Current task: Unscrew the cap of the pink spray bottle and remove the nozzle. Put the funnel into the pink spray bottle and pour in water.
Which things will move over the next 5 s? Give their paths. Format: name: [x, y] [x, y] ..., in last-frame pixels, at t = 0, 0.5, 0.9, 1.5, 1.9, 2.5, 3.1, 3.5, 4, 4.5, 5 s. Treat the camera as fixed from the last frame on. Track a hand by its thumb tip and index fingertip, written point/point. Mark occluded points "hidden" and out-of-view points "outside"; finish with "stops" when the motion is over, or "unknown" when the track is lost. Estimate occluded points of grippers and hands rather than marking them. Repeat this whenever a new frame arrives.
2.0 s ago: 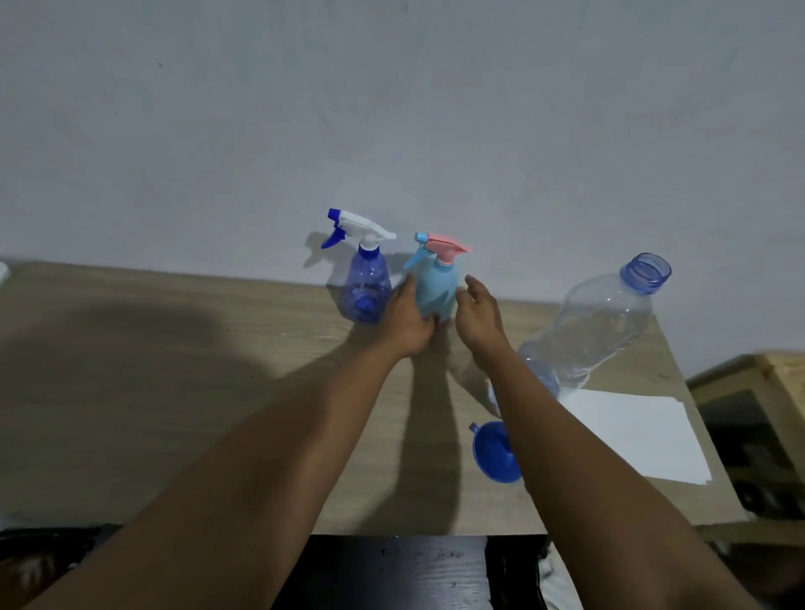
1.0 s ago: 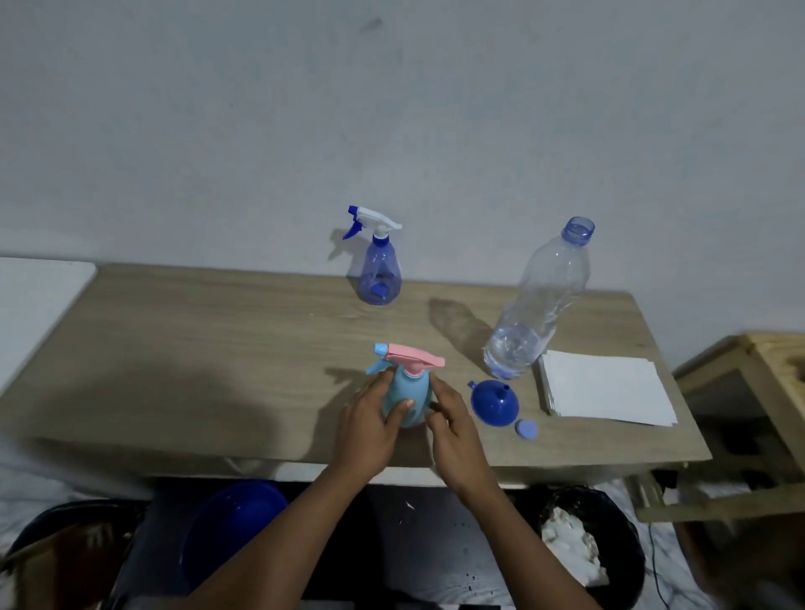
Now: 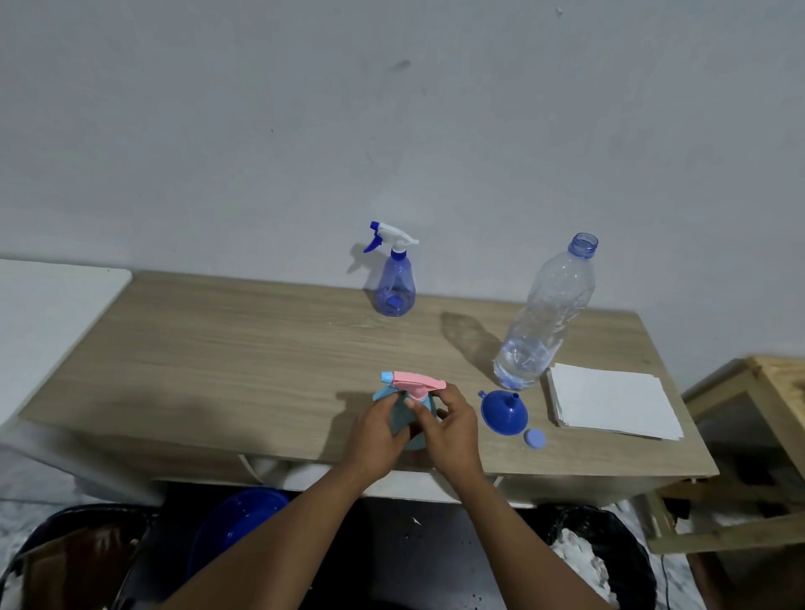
pink spray nozzle: [415, 384] [416, 381] [414, 382] [414, 382] [413, 382] [483, 289] [440, 370] [448, 374] stops
blue funnel: [504, 411] [504, 411] [504, 411] [504, 411] [504, 411] [504, 411] [504, 411] [502, 409] [504, 407] [456, 379] [436, 373]
right hand: [412, 398]/[414, 382] [411, 401]/[416, 382] [406, 402]/[421, 374] [407, 405]/[424, 379] [407, 399]/[420, 381] [482, 311]/[486, 332] [440, 377]/[448, 382] [497, 410]/[516, 406] [485, 417]/[514, 394] [437, 402]/[464, 371] [404, 394]/[437, 352]

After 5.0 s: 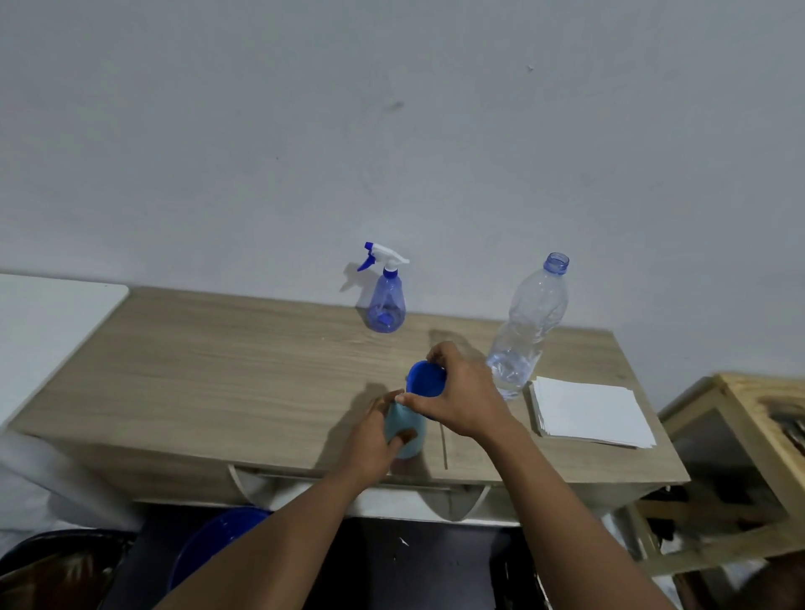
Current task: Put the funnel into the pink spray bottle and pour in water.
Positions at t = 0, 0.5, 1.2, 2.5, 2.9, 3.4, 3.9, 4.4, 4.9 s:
blue funnel: [426, 380] [410, 386] stops
clear plastic water bottle: [530, 326] [530, 326] [532, 329] [547, 444] [560, 440] [568, 433] [539, 440] [518, 355] [514, 342]
left hand: [408, 434]/[401, 396] [418, 431]/[401, 400] [416, 432]/[406, 407] [443, 415]/[406, 366] [444, 412]/[405, 365] [443, 411]/[405, 364] [440, 414]/[402, 367] [441, 415]/[403, 368] [438, 421]/[382, 360]
right hand: [397, 396]/[428, 359] [456, 352]/[476, 345] [510, 324]/[557, 291] [483, 434]/[477, 363] [488, 432]/[479, 362] [490, 434]/[479, 363] [489, 408]/[493, 342] [506, 348]/[554, 312] [492, 359]/[541, 334]

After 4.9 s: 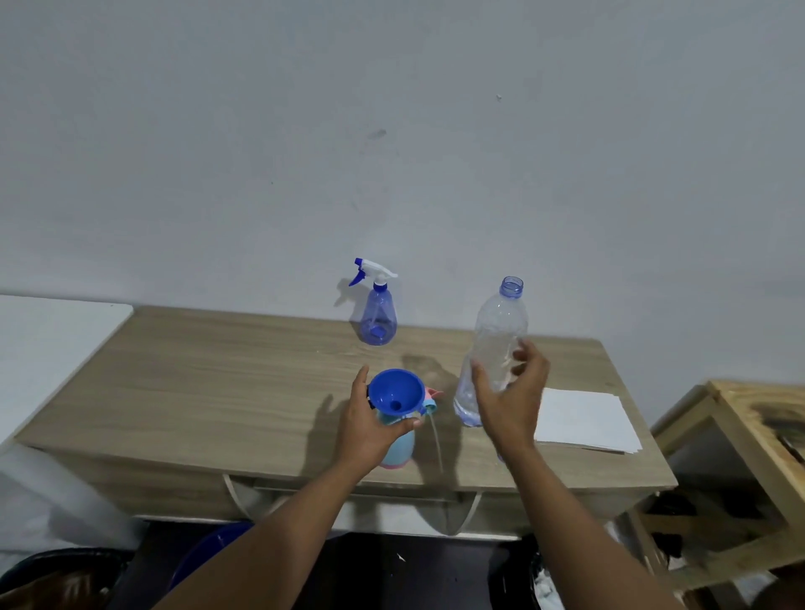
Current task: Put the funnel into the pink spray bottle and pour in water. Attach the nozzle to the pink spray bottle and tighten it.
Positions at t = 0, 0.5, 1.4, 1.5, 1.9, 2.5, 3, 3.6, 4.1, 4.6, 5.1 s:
light blue spray bottle body: [399, 440] [396, 440] [390, 430] [382, 427] [364, 417] [364, 415] [364, 415] [375, 416] stops
pink spray nozzle: [431, 396] [431, 396] [431, 396] [431, 396] [431, 396] [412, 384] [404, 367] [390, 300] [366, 372] [371, 373] [378, 376]
blue funnel: [396, 392] [399, 385] [425, 376] [432, 390] [400, 425] [413, 430] stops
left hand: [421, 424]/[369, 367] [404, 428]/[391, 407] [393, 430]/[386, 402] [387, 426]/[377, 401] [372, 415]/[358, 392] [372, 414]/[359, 390] [371, 416]/[360, 390] [382, 416]/[371, 392] [379, 417]/[372, 395] stops
right hand: [470, 363]/[515, 338] [385, 414]/[418, 356] [406, 393]/[453, 350] [417, 407]/[461, 368] [392, 447]/[403, 411] [417, 399]/[423, 395] [415, 380]/[419, 375] [390, 321]/[395, 305] [370, 396]/[375, 384] [364, 403]/[381, 385] [372, 405]/[380, 390]

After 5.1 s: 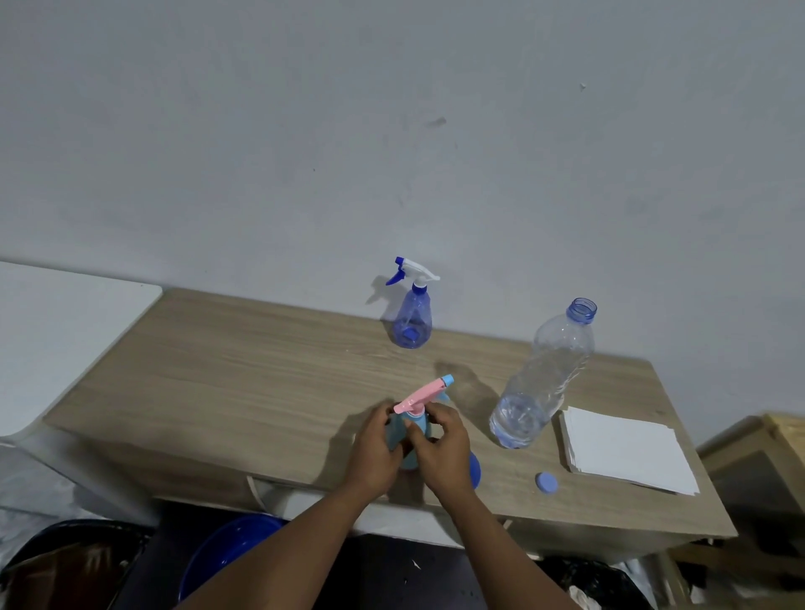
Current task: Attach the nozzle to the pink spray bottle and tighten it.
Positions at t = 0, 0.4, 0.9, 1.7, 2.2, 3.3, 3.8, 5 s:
light blue spray bottle body: [406, 438] [406, 436] [404, 434] [399, 431] [474, 494] [473, 474] [450, 335] [457, 322]
pink spray nozzle: [421, 396] [421, 396] [421, 394] [432, 386] [473, 393] [488, 379] [461, 295] [458, 284]
left hand: [410, 439]/[406, 410] [411, 431]/[411, 408] [411, 428]/[413, 405] [382, 471]/[337, 421] [384, 472]/[338, 422] [399, 482]/[345, 411] stops
right hand: [408, 423]/[417, 407] [407, 411]/[414, 404] [401, 408]/[414, 403] [413, 397]/[441, 368] [464, 378]/[449, 396] [473, 367]/[487, 389] [458, 297]/[464, 307] [506, 454]/[493, 449]

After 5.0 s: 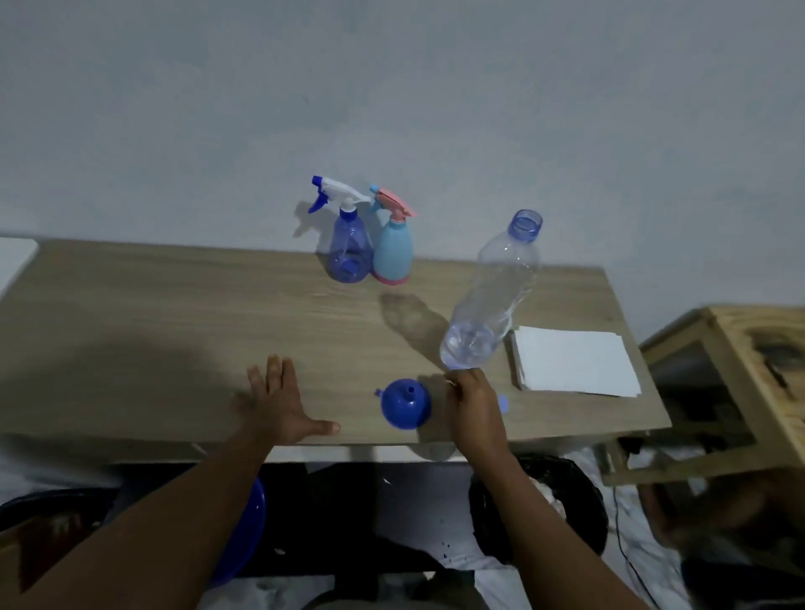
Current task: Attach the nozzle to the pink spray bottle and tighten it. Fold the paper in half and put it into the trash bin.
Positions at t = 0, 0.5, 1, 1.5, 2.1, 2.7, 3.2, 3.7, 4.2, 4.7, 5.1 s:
blue funnel: [405, 402] [405, 402] [405, 402] [405, 402] [405, 402] [405, 402] [409, 400] [433, 296] [445, 276] [436, 270] [436, 271]
clear plastic water bottle: [494, 292] [494, 292] [506, 303] [510, 305] [511, 307] [513, 301] [501, 294] [514, 223] [512, 205] [502, 200] [499, 208]
small blue bottle cap: [503, 404] [503, 407] [554, 229] [502, 220] [489, 215] [529, 127] stops
left hand: [341, 426]/[284, 359] [433, 319]/[402, 279] [550, 273]/[504, 222] [546, 273]/[504, 224] [544, 275]/[496, 226] [512, 353]/[449, 294] [431, 414]/[405, 379] [444, 304]/[425, 275] [451, 287]/[435, 261] [439, 299]/[438, 267] [470, 306]/[463, 284]
right hand: [455, 388]/[442, 384] [516, 416]/[501, 409] [573, 237]/[567, 210] [544, 218]/[519, 218] [527, 221]/[519, 218] [529, 307]/[538, 265] [467, 356]/[503, 309] [473, 284]/[509, 256] [476, 265]/[509, 235] [474, 260]/[507, 232] [519, 282]/[558, 256]

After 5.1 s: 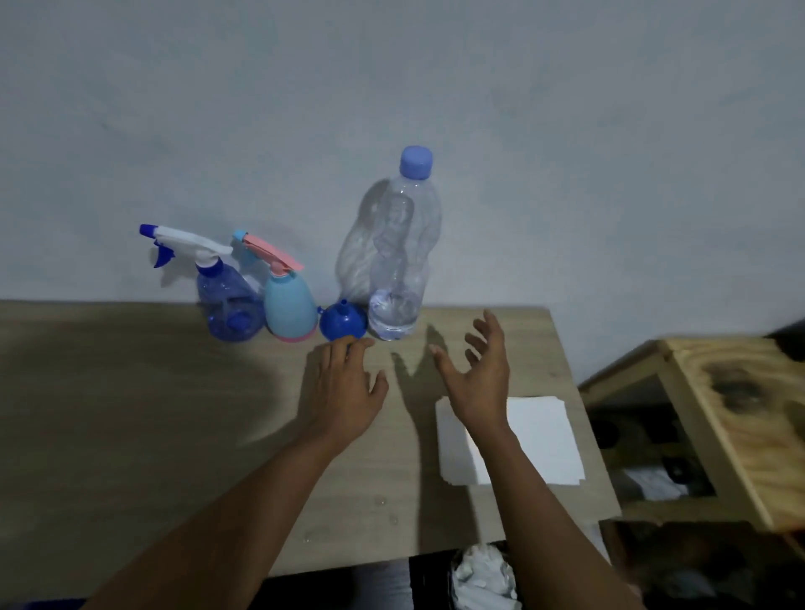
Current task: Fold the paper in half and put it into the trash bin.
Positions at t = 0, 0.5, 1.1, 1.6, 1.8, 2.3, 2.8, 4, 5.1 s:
white paper sheet: [519, 440] [514, 443] [518, 443] [537, 449] [551, 451] [504, 438] [296, 484] [101, 383] [163, 392]
left hand: [378, 377]/[370, 347] [476, 428]/[463, 395] [467, 430]/[461, 417] [464, 419]/[483, 422] [473, 418]/[485, 404] [434, 440]/[432, 413] [212, 526]/[225, 461] [48, 368]/[46, 345] [146, 400]/[148, 361]
right hand: [434, 350]/[484, 313] [563, 427]/[563, 404] [575, 416]/[565, 412] [592, 411]/[588, 413] [605, 400]/[600, 400] [555, 420]/[550, 397] [368, 479]/[357, 427] [151, 367]/[171, 343] [170, 395]/[193, 354]

